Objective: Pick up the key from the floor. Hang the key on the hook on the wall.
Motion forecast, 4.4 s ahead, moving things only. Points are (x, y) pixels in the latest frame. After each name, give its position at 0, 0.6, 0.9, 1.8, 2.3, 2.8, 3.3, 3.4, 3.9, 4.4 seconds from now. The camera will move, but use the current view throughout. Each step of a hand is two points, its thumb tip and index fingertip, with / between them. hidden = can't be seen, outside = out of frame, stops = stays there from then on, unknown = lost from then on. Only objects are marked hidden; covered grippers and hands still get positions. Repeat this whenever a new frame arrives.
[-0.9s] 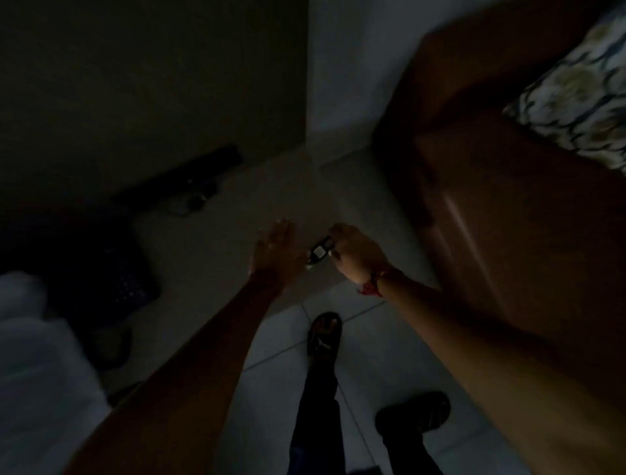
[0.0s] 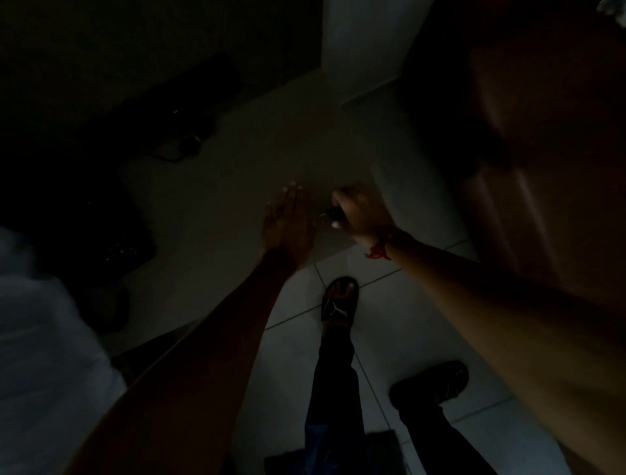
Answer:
key with black fob: (333, 214) outside hidden hidden hidden hidden hidden hidden hidden hidden
left hand: (308, 222)/(298, 188) outside unknown
right hand: (333, 216)/(339, 202) outside unknown

